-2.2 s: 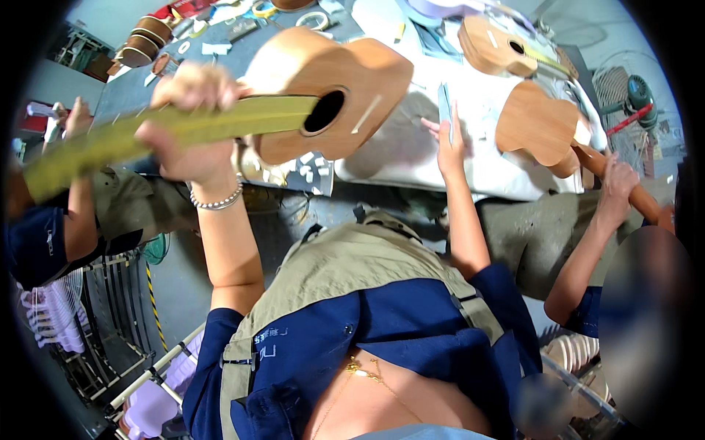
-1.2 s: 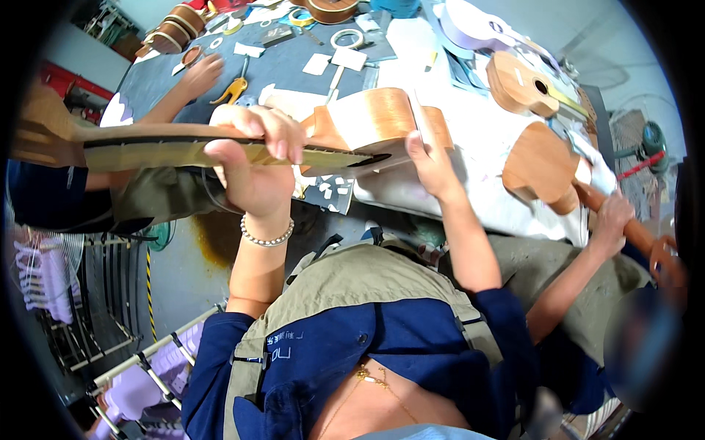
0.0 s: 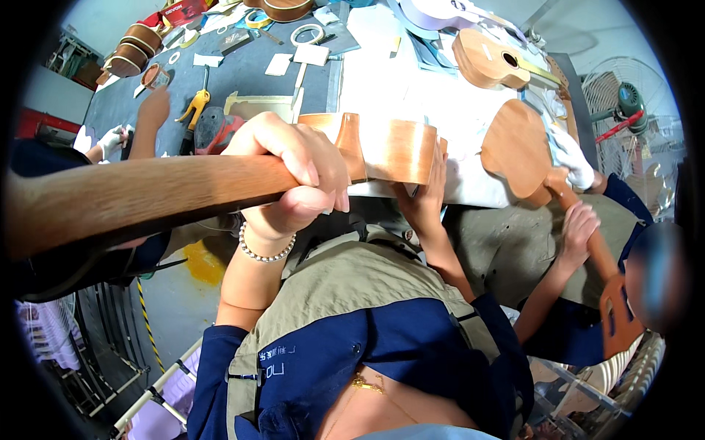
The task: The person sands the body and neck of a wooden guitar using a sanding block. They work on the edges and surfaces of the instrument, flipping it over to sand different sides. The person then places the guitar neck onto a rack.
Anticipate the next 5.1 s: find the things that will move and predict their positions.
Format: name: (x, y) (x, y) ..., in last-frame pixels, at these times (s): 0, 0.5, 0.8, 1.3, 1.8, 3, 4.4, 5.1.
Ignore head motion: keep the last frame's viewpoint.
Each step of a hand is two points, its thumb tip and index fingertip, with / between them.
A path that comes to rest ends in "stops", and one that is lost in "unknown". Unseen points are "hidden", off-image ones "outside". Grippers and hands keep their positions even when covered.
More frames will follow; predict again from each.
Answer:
small wooden guitar: (369, 148) (319, 140) (302, 145) (283, 163) (274, 185) (283, 183) (316, 125) (311, 131)
long blue sanding block: (369, 110) (325, 100) (352, 113) (334, 88) hidden hidden (335, 90) (335, 90)
small folded sandpaper piece: hidden hidden hidden (396, 83) (396, 83) (396, 83) (414, 162) (316, 150)
left hand: (333, 202)/(297, 171) (199, 203)/(222, 191) (154, 245)/(181, 242) (160, 270)/(175, 268) (218, 247)/(223, 240) (209, 248)/(216, 247) (250, 43)/(250, 51) (262, 31)/(260, 33)
right hand: (391, 176)/(427, 139) (315, 195)/(309, 118) (351, 150)/(353, 95) (336, 171)/(323, 105) (357, 122)/(335, 110) (356, 131)/(347, 132) (392, 165)/(406, 143) (322, 161)/(316, 140)

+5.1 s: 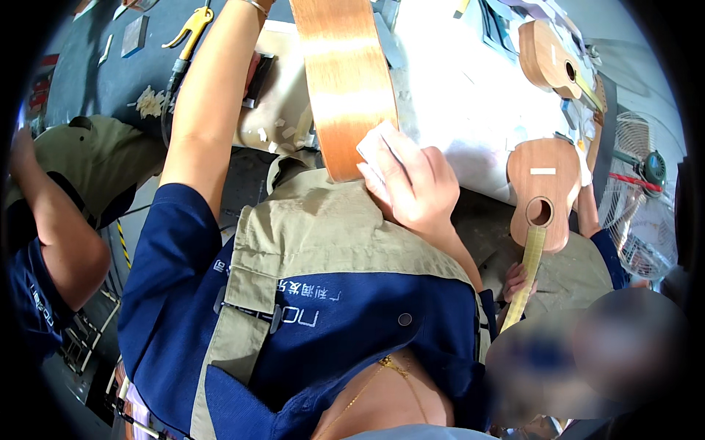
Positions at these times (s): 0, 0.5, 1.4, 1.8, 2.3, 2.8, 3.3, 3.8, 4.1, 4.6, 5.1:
small wooden guitar: (342, 77) (365, 78) (366, 81) (369, 81) (370, 83) (369, 81) (366, 78) (367, 84) (368, 83) (364, 78) (369, 76)
small folded sandpaper piece: (374, 148) (404, 123) (406, 133) (411, 128) (410, 136) (473, 147) (428, 130) (436, 111) (438, 106) (413, 135) (411, 124)
right hand: (377, 161)/(380, 140) (405, 142)/(412, 119) (411, 144)/(415, 120) (418, 144)/(424, 122) (410, 149)/(416, 126) (448, 126)/(460, 102) (414, 152)/(428, 128) (406, 143)/(429, 116) (404, 144)/(424, 113) (410, 154)/(418, 126) (415, 141)/(420, 116)

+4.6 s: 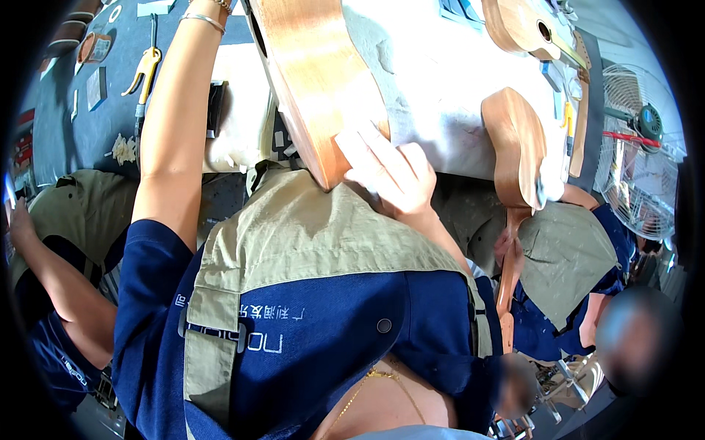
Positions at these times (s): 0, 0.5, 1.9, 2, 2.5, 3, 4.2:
small wooden guitar: (314, 82) (318, 80) (315, 78) (318, 79) (311, 77) (298, 60) (311, 168)
small folded sandpaper piece: (352, 145) (348, 136) (381, 79) (422, 94) hidden hidden (428, 45)
left hand: outside outside outside outside outside outside (184, 197)/(190, 198)
right hand: (356, 163)/(353, 136) (359, 149)/(355, 124) (382, 117)/(382, 82) (403, 116)/(404, 83) (356, 130)/(355, 94) (350, 59)/(401, 11) (455, 63)/(407, 61)

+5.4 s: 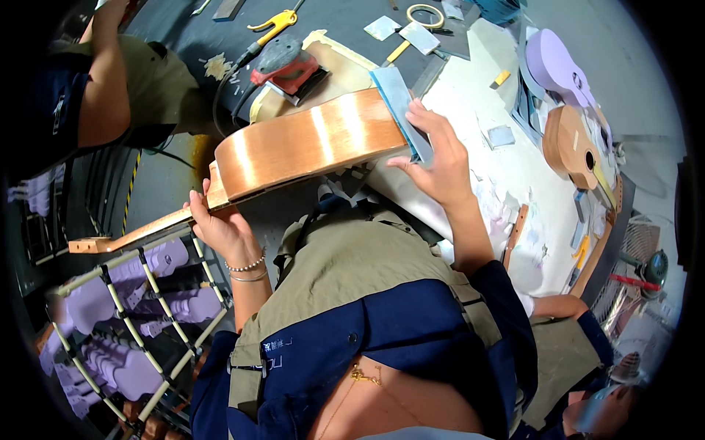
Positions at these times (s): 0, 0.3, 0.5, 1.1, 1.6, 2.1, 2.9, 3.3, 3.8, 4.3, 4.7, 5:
small wooden guitar: (303, 145) (305, 144) (284, 148) (307, 140) (292, 161) (311, 135) (381, 93) (355, 118) (353, 123) (347, 132) (335, 129) (311, 136)
long blue sanding block: (401, 112) (347, 102) (353, 103) (300, 137) (387, 144) (396, 128) (419, 82) (401, 109) (395, 105) (421, 107) (427, 92) (409, 79)
left hand: (191, 193)/(197, 191) (192, 185)/(195, 186) (192, 186)/(200, 181) (249, 162)/(251, 154) (231, 178)/(243, 172) (184, 142)/(180, 141) (366, 26)/(336, 10) (207, 113)/(227, 83) (243, 96)/(247, 99) (209, 122)/(202, 121) (191, 132)/(190, 131) (172, 161)/(180, 161)
right hand: (398, 152)/(412, 107) (329, 175)/(336, 105) (322, 167)/(332, 106) (268, 202)/(266, 126) (380, 161)/(385, 132) (440, 126)/(405, 109) (361, 171)/(399, 90) (355, 160)/(397, 74) (338, 173)/(379, 78) (401, 152)/(421, 95) (398, 135)/(418, 86) (432, 124)/(412, 78)

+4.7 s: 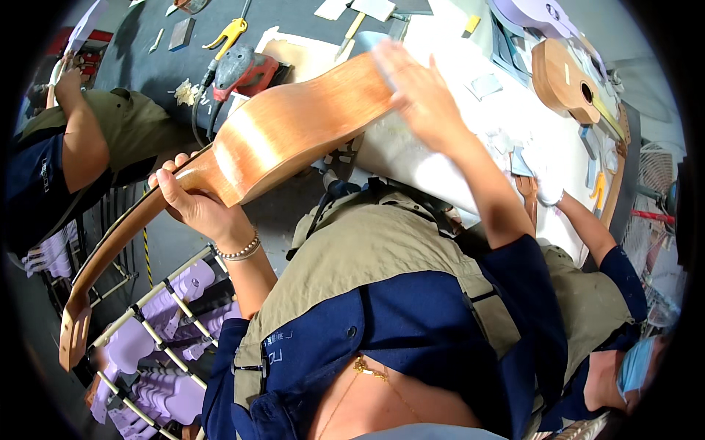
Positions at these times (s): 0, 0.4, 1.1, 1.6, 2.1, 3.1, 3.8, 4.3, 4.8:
small wooden guitar: (295, 126) (284, 138) (320, 124) (319, 129) (329, 114) (325, 108) (325, 109) (336, 104) (327, 113)
long blue sanding block: (380, 60) (357, 53) (300, 111) (310, 50) (388, 30) (425, 113) (359, 87) (247, 123) (253, 122)
left hand: (161, 174)/(161, 173) (160, 200)/(167, 199) (227, 166)/(230, 152) (231, 177)/(229, 161) (224, 161)/(224, 148) (216, 149)/(214, 141) (219, 149)/(217, 142) (222, 157)/(218, 148) (229, 153)/(227, 144)
right hand: (363, 113)/(369, 57) (391, 92)/(363, 51) (300, 170)/(289, 119) (310, 91)/(301, 48) (368, 49)/(377, 22) (411, 138)/(418, 108) (342, 136)/(350, 89) (305, 103)/(282, 63) (274, 151)/(249, 114)

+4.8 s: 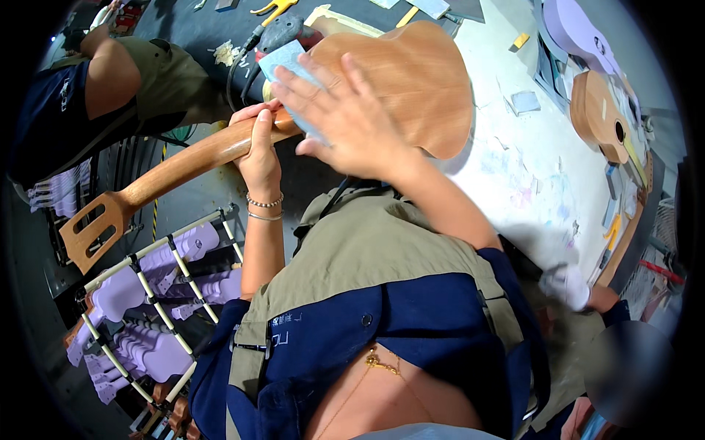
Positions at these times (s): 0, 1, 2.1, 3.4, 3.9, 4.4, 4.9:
small wooden guitar: (369, 93) (382, 77) (352, 120) (407, 82) (405, 90) (411, 101) (430, 101)
long blue sanding block: (293, 86) (502, 153) (390, 123) (556, 231) (475, 124) (472, 122) (544, 154)
left hand: (263, 113)/(261, 104) (202, 30)/(233, 28) (261, 149)/(268, 139) (510, 143)/(516, 134) (426, 120)/(461, 66) (426, 118)/(456, 73) (426, 116)/(461, 67)
right hand: (309, 118)/(291, 77) (537, 169)/(503, 127) (389, 155)/(393, 122) (557, 242)/(560, 228) (456, 153)/(473, 123) (456, 145)/(479, 118) (521, 154)/(543, 139)

